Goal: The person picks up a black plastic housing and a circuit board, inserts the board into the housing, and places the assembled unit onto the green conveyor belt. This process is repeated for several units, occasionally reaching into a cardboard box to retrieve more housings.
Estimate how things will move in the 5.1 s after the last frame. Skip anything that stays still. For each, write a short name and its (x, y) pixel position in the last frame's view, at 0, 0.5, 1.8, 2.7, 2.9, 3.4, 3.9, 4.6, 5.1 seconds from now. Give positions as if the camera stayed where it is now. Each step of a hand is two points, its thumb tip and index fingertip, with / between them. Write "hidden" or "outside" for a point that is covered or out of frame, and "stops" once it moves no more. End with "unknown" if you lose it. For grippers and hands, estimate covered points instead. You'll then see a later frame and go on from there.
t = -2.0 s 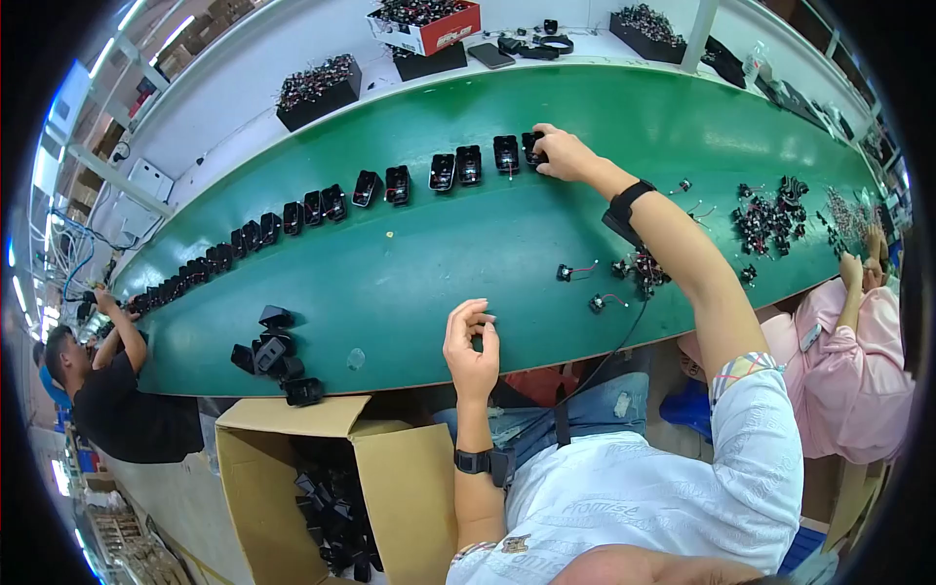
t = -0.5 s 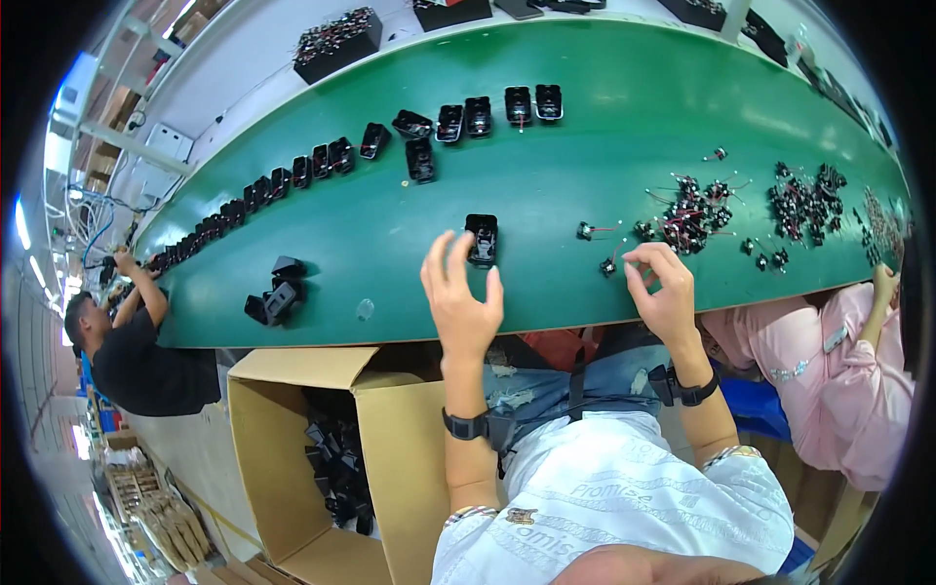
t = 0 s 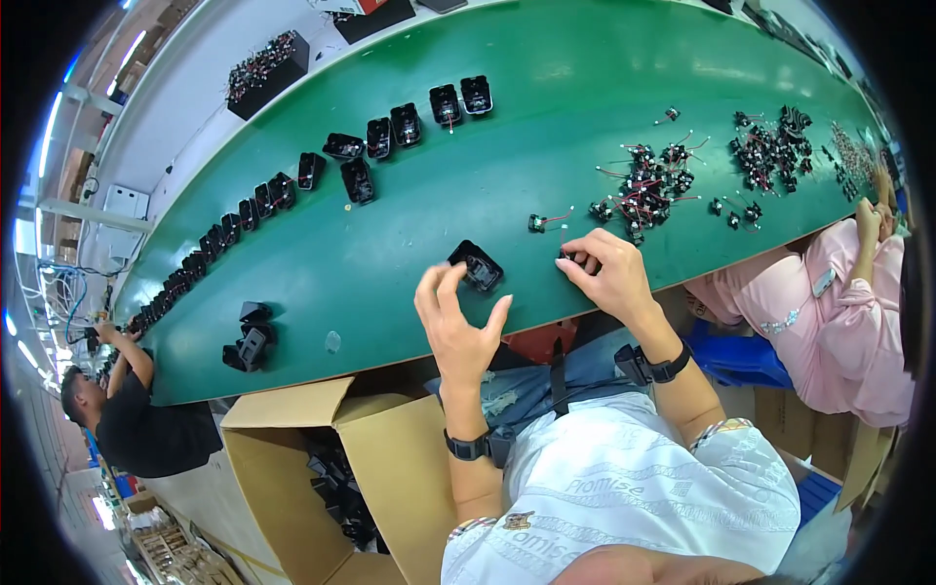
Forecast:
black plastic housing: (477, 266) (493, 265) (535, 305) (540, 301) (529, 292) (499, 204) (515, 96) (504, 99) (504, 99)
black plastic housing: (358, 181) (358, 181) (358, 181) (358, 181) (358, 181) (358, 181) (377, 178) (476, 250) (476, 250)
small wired circuit board: (566, 259) (566, 269) (543, 316) (545, 309) (534, 301) hidden hidden hidden hidden
small wired circuit board: (537, 224) (537, 224) (537, 224) (537, 224) (537, 224) (537, 224) (537, 224) (554, 213) (547, 224)
left hand: (505, 298)/(461, 263) (507, 291)/(478, 249) (552, 341)/(526, 279) (558, 333)/(518, 274) (548, 324)/(497, 264) (520, 234)/(477, 171) (403, 187)/(380, 173) (493, 278)/(453, 255) (474, 283)/(447, 262)
right hand: (567, 263)/(572, 249) (567, 278)/(566, 257) (564, 324)/(562, 320) (561, 319)/(559, 302) (564, 318)/(557, 289) (533, 233)/(517, 217) (526, 117)/(524, 107) (567, 229)/(583, 221) (548, 222)/(555, 217)

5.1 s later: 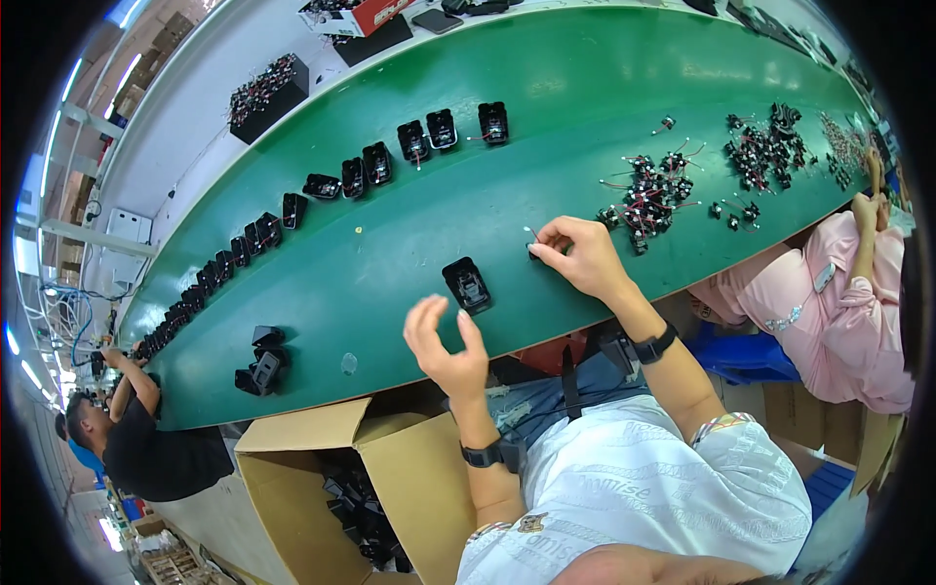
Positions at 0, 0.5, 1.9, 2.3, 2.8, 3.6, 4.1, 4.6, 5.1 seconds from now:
black plastic housing: (467, 285) (467, 285) (529, 321) (535, 322) (537, 310) (515, 108) (507, 111) stops
black plastic housing: hidden hidden hidden hidden hidden hidden (289, 324) (451, 262) (510, 234)
black plastic housing: hidden hidden hidden hidden hidden hidden (288, 343) (375, 290) (375, 290)
small wired circuit board: (534, 252) (543, 313) (539, 327) (546, 327) (541, 318) hidden hidden hidden hidden
left hand: (465, 313)/(437, 296) (543, 322)/(538, 302) (553, 341)/(520, 282) (562, 347)/(525, 288) (568, 340)/(511, 280) (340, 278)/(300, 279) (314, 292)/(295, 295) (465, 263)/(432, 234) (536, 282)/(517, 260)
right hand: (535, 249)/(542, 242) (565, 316)/(560, 312) (557, 328)/(551, 324) (563, 326)/(559, 321) (559, 323)/(550, 312) (514, 128)/(524, 113) (593, 193)/(579, 164) (602, 215)/(595, 200) (598, 249)/(594, 226)

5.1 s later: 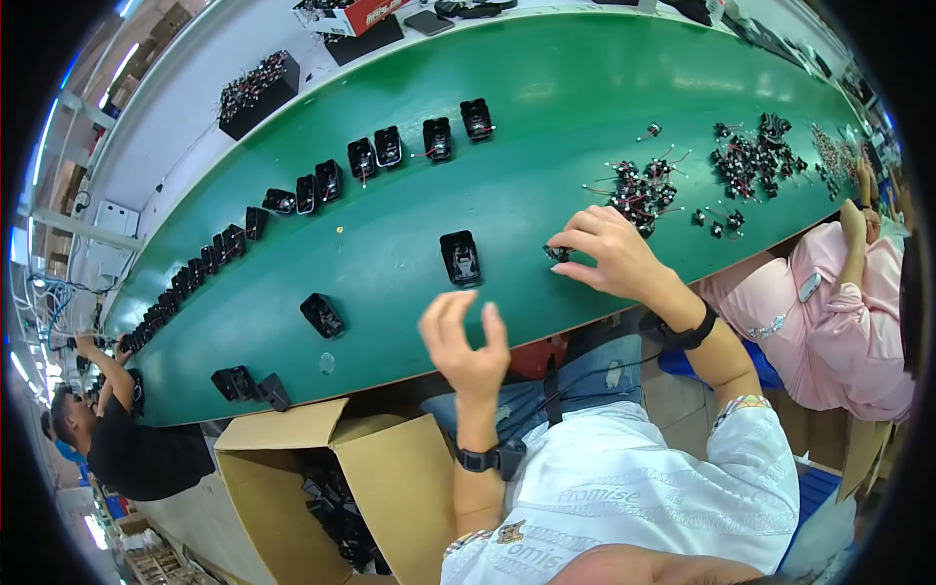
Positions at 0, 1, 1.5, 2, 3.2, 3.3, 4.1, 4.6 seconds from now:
black plastic housing: (461, 257) (461, 257) (461, 257) (501, 284) (513, 258) (508, 250) (522, 94) (502, 97)
black plastic housing: (323, 314) (323, 314) (323, 314) (323, 314) (323, 314) (323, 314) (334, 296) (447, 294)
small wired circuit board: (557, 253) (518, 306) (534, 292) (510, 292) (519, 268) (514, 260) hidden hidden
left hand: (494, 305)/(472, 283) (515, 316)/(487, 278) (479, 287)/(437, 224) (518, 301)/(494, 248) (525, 284)/(492, 216) (522, 280)/(486, 214) (360, 281)/(319, 276) (483, 291)/(417, 254)
right hand: (564, 270)/(559, 246) (533, 312)/(527, 294) (546, 291)/(544, 284) (523, 292)/(522, 282) (546, 283)/(525, 261) (542, 277)/(520, 255) (538, 113)/(532, 99) (588, 151)/(577, 132)

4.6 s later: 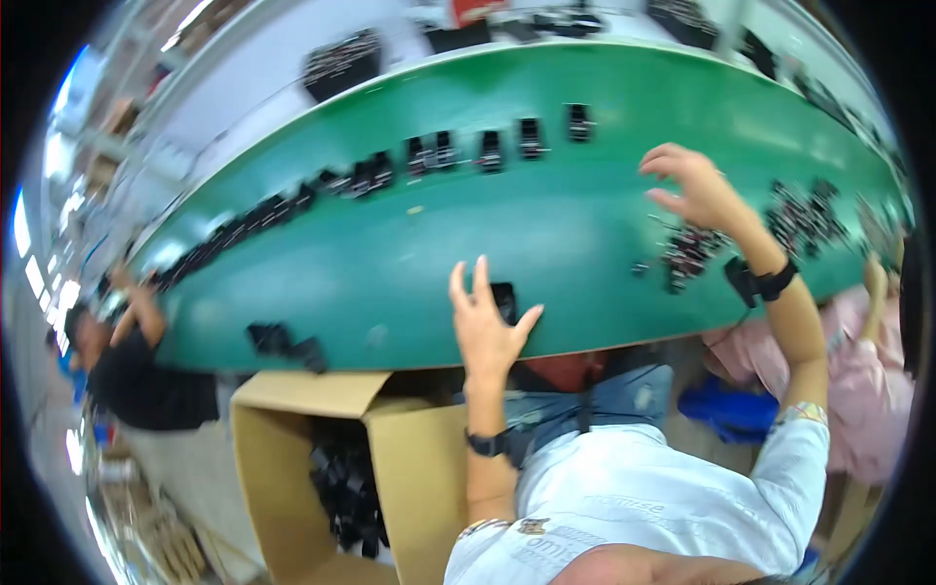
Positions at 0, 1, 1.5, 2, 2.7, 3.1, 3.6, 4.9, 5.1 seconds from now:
black plastic housing: (502, 303) (627, 299) (627, 299) (620, 306) (605, 327) (607, 329) (606, 317) (637, 117) (637, 117)
black plastic housing: (309, 354) (309, 354) (309, 354) (309, 354) (309, 354) (309, 354) (309, 354) (351, 353) (370, 341)
small wired circuit board: (639, 269) (631, 323) (634, 357) (633, 307) (616, 341) (612, 340) hidden hidden hidden
left hand: (534, 307)/(480, 259) (632, 336)/(629, 306) (631, 364)/(642, 341) (625, 326)/(610, 277) (586, 322)/(610, 296) (592, 323)/(607, 292) (588, 305)/(601, 272) (332, 290)/(300, 284) (346, 285)/(310, 286)
right hand: (658, 194)/(651, 174) (646, 332)/(651, 324) (647, 361)/(643, 347) (641, 307)/(644, 303) (629, 346)/(632, 339) (622, 346)/(628, 338) (620, 347)/(623, 320) (376, 366)/(346, 323) (388, 351)/(371, 318)

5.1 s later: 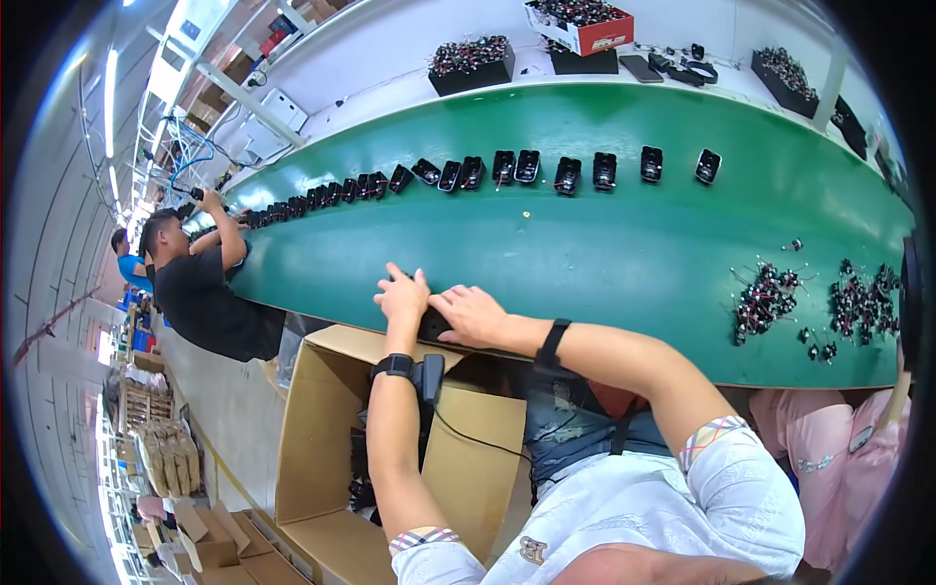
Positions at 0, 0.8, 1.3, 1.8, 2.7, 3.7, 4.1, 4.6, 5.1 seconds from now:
black plastic housing: hidden (655, 251) (664, 289) (656, 326) (673, 342) (672, 348) (651, 346) (659, 354) (675, 361)
black plastic housing: hidden (587, 268) (611, 268) stops
black plastic housing: (431, 325) (494, 325) stops
small wired circuit board: hidden hidden hidden (727, 300) (683, 321) (701, 333) (665, 361) (655, 372) (669, 362)
left hand: (420, 274)/(387, 267) (653, 267)/(657, 229) (656, 294)/(662, 274) (663, 325)/(660, 300) (673, 315)/(685, 309) (666, 329)/(676, 311) (632, 322)/(647, 298) (633, 335)/(651, 328) (656, 354)/(670, 318)
right hand: (445, 338)/(437, 305) (667, 347)/(670, 322) (766, 317)/(772, 306) (736, 293)/(738, 296) (689, 335)/(695, 315) (709, 337)/(711, 332) (672, 363)/(678, 355) (662, 378)/(670, 371) (675, 367)/(682, 359)

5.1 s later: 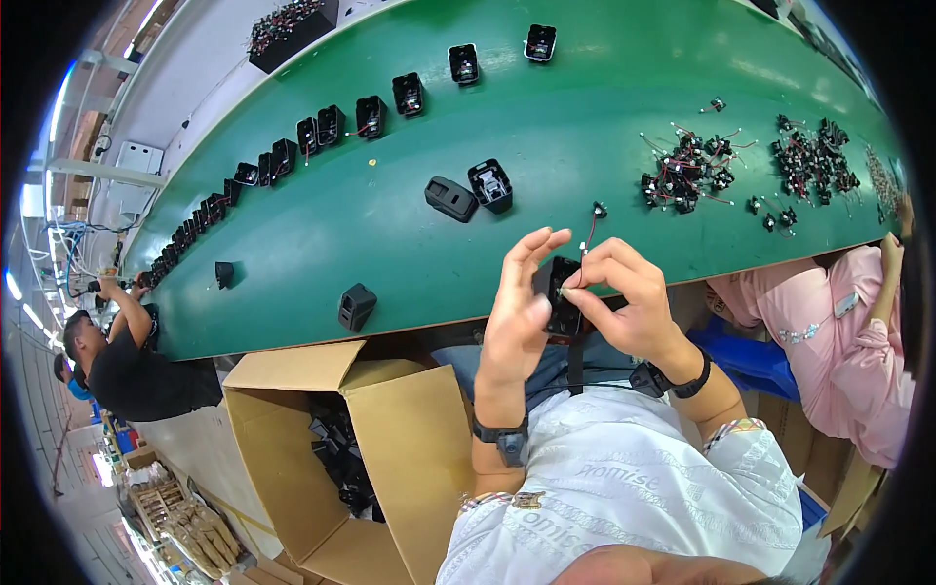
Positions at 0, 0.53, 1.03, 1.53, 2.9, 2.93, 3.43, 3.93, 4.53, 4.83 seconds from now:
black plastic housing: (562, 295) (548, 290) (550, 296) (546, 301) (542, 302) (545, 303) (480, 71) (474, 62) stops
black plastic housing: (355, 307) (355, 307) (355, 307) (355, 307) (355, 307) (355, 307) (355, 307) (377, 290) (534, 261) (557, 273)
small wired circuit board: (562, 292) (552, 316) (549, 320) (549, 319) (543, 318) (547, 318) hidden hidden hidden hidden
small wired circuit board: (600, 211) (600, 211) (600, 211) (600, 211) (600, 211) (600, 211) (600, 211) (600, 211) (615, 208) (621, 225)
left hand: (535, 292)/(546, 236) (543, 344)/(519, 241) (540, 354)/(508, 243) (553, 368)/(508, 265) (528, 335)/(521, 256) (523, 331)/(529, 254) (391, 276)/(346, 264) (389, 285)/(351, 272) (502, 261)/(514, 224) (532, 282)/(538, 235)
right hand: (572, 295)/(578, 285) (564, 316)/(570, 309) (561, 324)/(568, 314) (563, 326)/(577, 320) (582, 325)/(586, 295) (579, 334)/(584, 302) (496, 105)/(504, 91) (502, 95)/(509, 77) (619, 222)/(611, 213) (626, 241)/(625, 230)

